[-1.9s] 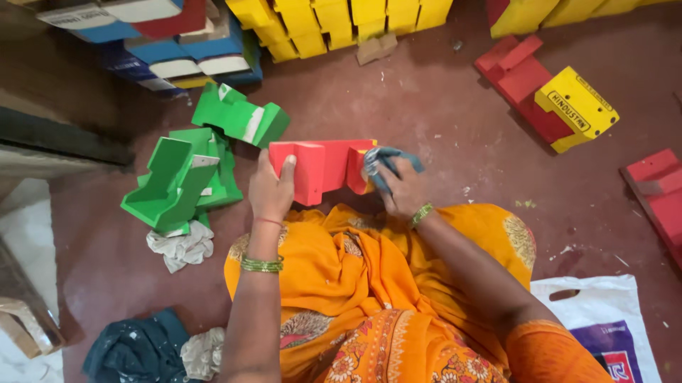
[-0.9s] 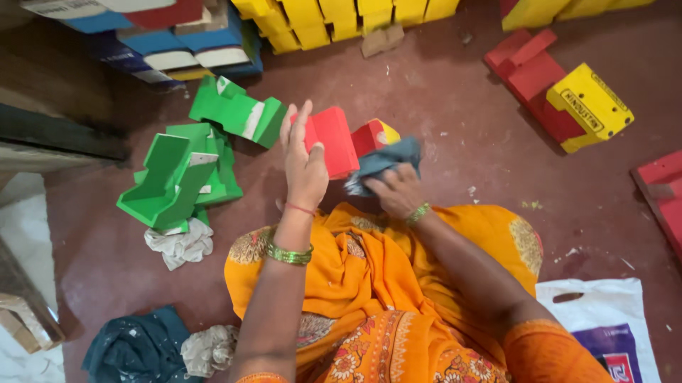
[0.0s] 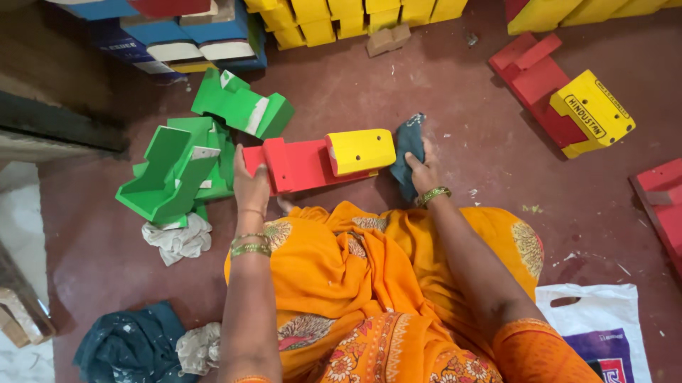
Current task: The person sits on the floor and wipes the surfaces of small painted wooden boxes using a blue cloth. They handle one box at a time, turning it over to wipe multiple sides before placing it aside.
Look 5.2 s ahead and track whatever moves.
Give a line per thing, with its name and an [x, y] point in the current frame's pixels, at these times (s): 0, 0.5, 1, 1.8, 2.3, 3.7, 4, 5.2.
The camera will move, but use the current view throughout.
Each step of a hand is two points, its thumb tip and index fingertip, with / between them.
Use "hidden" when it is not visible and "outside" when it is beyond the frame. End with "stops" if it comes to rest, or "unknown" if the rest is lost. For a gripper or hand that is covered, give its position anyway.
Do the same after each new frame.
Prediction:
red and yellow wooden truck-shaped box: [323, 161] [328, 169] [331, 169] [324, 166] [329, 164] [324, 168] [325, 166] [346, 170]
small blue wiping cloth: [408, 152] [412, 151] [397, 149] [379, 196] [410, 171] [393, 158] [394, 161] [428, 191]
left hand: [261, 164]/[240, 145] [262, 144]/[277, 157] [327, 164]/[313, 133] [376, 154]/[363, 126] [389, 159]/[373, 126] [382, 165]/[366, 133] [371, 160]/[357, 126] [354, 153]/[343, 139]
right hand: [403, 144]/[416, 122] [414, 155]/[412, 133] [397, 171]/[393, 139] [393, 212]/[381, 196] [421, 182]/[409, 166] [394, 168]/[394, 139] [398, 167]/[396, 142] [418, 170]/[412, 162]

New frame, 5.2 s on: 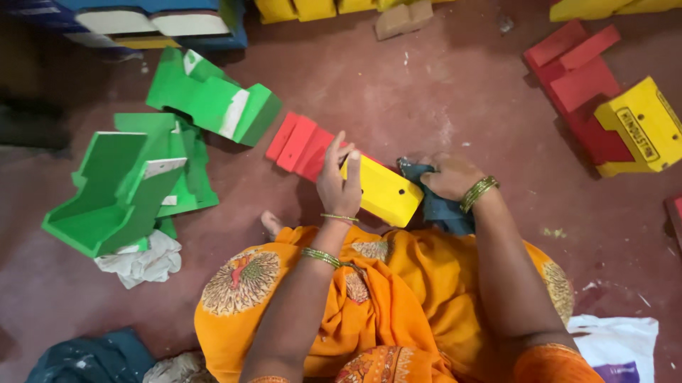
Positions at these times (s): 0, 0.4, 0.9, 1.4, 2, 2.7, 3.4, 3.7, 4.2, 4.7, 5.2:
red and yellow wooden truck-shaped box: [343, 172] [349, 170] [350, 170] [347, 163] [347, 161] [347, 155] [347, 164] stops
small blue wiping cloth: [435, 197] [382, 151] [386, 172] [419, 201] [413, 198] [391, 213] [379, 180] [393, 224] [395, 213] [381, 186] [377, 186]
left hand: [354, 154]/[340, 135] [357, 165]/[351, 138] [355, 167]/[351, 141] [357, 156]/[365, 139] [354, 152]/[362, 135] [362, 146]/[355, 126] [359, 161]/[358, 134] [365, 161]/[363, 133] [365, 156]/[363, 128] [354, 158]/[354, 128] [352, 161]/[351, 132]
right hand: [425, 173]/[418, 161] [386, 167]/[369, 155] [407, 183]/[389, 172] [423, 196]/[422, 175] [417, 193]/[418, 181] [390, 212]/[386, 193] [370, 164]/[372, 151] [386, 209]/[383, 190] [388, 200]/[386, 186] [376, 176]/[375, 152] [373, 170]/[375, 153]

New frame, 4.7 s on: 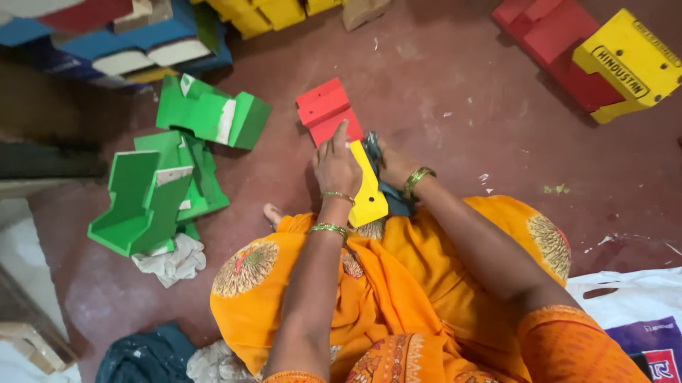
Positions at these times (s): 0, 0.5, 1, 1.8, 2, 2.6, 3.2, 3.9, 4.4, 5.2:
small blue wiping cloth: [382, 172] [378, 173] [388, 192] [381, 176] [395, 202] [398, 189] [372, 163] [365, 231] [327, 180] [348, 124]
left hand: [348, 149]/[343, 121] [347, 152]/[340, 125] [347, 153]/[340, 125] [347, 152]/[341, 123] [347, 151]/[341, 122] [350, 142]/[345, 114] [355, 197]/[340, 174] [349, 237]/[350, 207] [338, 200]/[305, 174] [351, 145]/[355, 115]
right hand: [375, 164]/[372, 141] [371, 158]/[372, 142] [382, 177]/[378, 156] [371, 158]/[370, 137] [385, 188]/[383, 175] [384, 171]/[382, 156] [386, 177]/[394, 161] [378, 207]/[366, 198] [392, 176]/[405, 145] [409, 172]/[399, 143]

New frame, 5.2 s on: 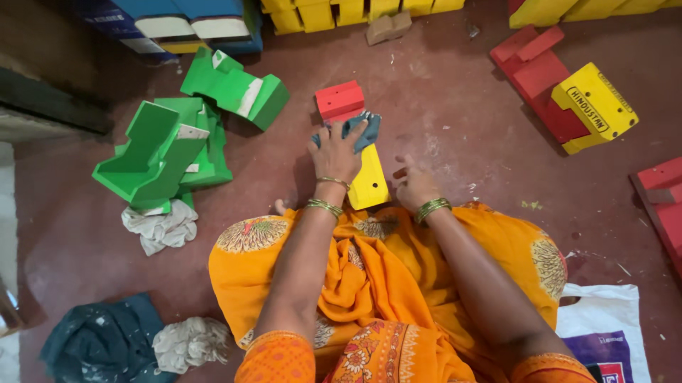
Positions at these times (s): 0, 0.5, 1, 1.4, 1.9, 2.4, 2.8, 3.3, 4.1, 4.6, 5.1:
red and yellow wooden truck-shaped box: [355, 149] [355, 149] [349, 144] [349, 144] [346, 162] [388, 133] [389, 134] [390, 134] [399, 130] [401, 128] [382, 146]
small blue wiping cloth: [356, 130] [366, 150] [346, 185] [332, 152] [346, 192] [375, 157] [390, 185] [382, 180] [388, 145] [387, 140] [370, 154]
left hand: [355, 149]/[364, 123] [364, 168]/[375, 146] [355, 193]/[339, 171] [331, 143]/[327, 134] [349, 191]/[336, 185] [382, 168]/[369, 144] [393, 192]/[377, 166] [386, 208]/[383, 177] [389, 169]/[391, 147] [388, 162]/[384, 139] [379, 169]/[355, 145]
right hand: [403, 183]/[398, 156] [409, 169]/[412, 142] [378, 186]/[381, 156] [373, 195]/[382, 157] [373, 197]/[387, 154] [386, 195]/[421, 139] [403, 186]/[434, 134] [393, 176]/[434, 128] [408, 162]/[443, 115] [407, 161]/[438, 115] [399, 165]/[414, 121]

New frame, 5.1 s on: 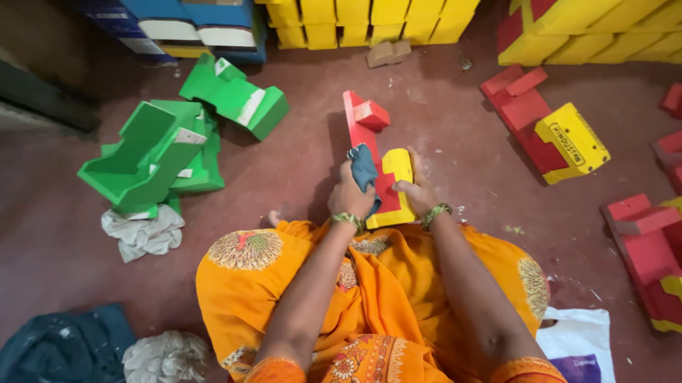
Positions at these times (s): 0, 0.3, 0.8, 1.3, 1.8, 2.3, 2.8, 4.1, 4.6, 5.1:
red and yellow wooden truck-shaped box: [382, 165] [378, 171] [374, 169] [377, 160] [378, 167] [380, 167] [389, 181] [381, 179] [387, 183] [401, 181]
small blue wiping cloth: [363, 170] [358, 153] [350, 128] [379, 196] [355, 128] [324, 161] [326, 169] [315, 196] [357, 173] [377, 159]
left hand: [371, 186]/[349, 161] [367, 170]/[345, 141] [355, 142]/[336, 117] [376, 210]/[365, 182] [362, 144]/[344, 120] [325, 166]/[303, 148] [331, 179]/[312, 158] [310, 199]/[304, 185] [329, 163]/[352, 162] [345, 161]/[333, 145]
right hand: [392, 183]/[408, 142] [384, 180]/[403, 150] [383, 178]/[402, 147] [387, 167]/[405, 141] [386, 172]/[402, 144] [385, 178]/[406, 136] [393, 199]/[390, 158] [375, 172]/[388, 157] [373, 174]/[365, 151] [377, 164]/[383, 143]

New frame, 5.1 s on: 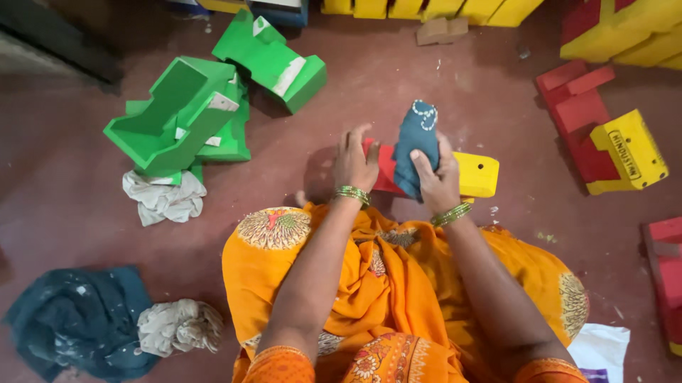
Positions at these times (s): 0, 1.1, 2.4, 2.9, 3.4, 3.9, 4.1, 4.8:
red and yellow wooden truck-shaped box: [437, 172] [424, 168] [423, 171] [421, 171] [410, 151] [412, 178] [414, 160] [409, 155]
small blue wiping cloth: [417, 147] [384, 215] [423, 206] [488, 162] [480, 163] [420, 131] [429, 131] [445, 137]
left hand: [379, 143]/[367, 125] [374, 168]/[369, 135] [385, 175]/[377, 132] [383, 174]/[350, 137] [376, 153]/[361, 103] [403, 165]/[387, 122] [389, 159]/[360, 106] [388, 156]/[355, 103]
right hand: [416, 151]/[425, 130] [397, 229]/[387, 206] [430, 211]/[434, 208] [484, 179]/[499, 148] [471, 176]/[490, 145] [428, 160]/[419, 126] [434, 172]/[425, 124] [452, 167]/[439, 128]

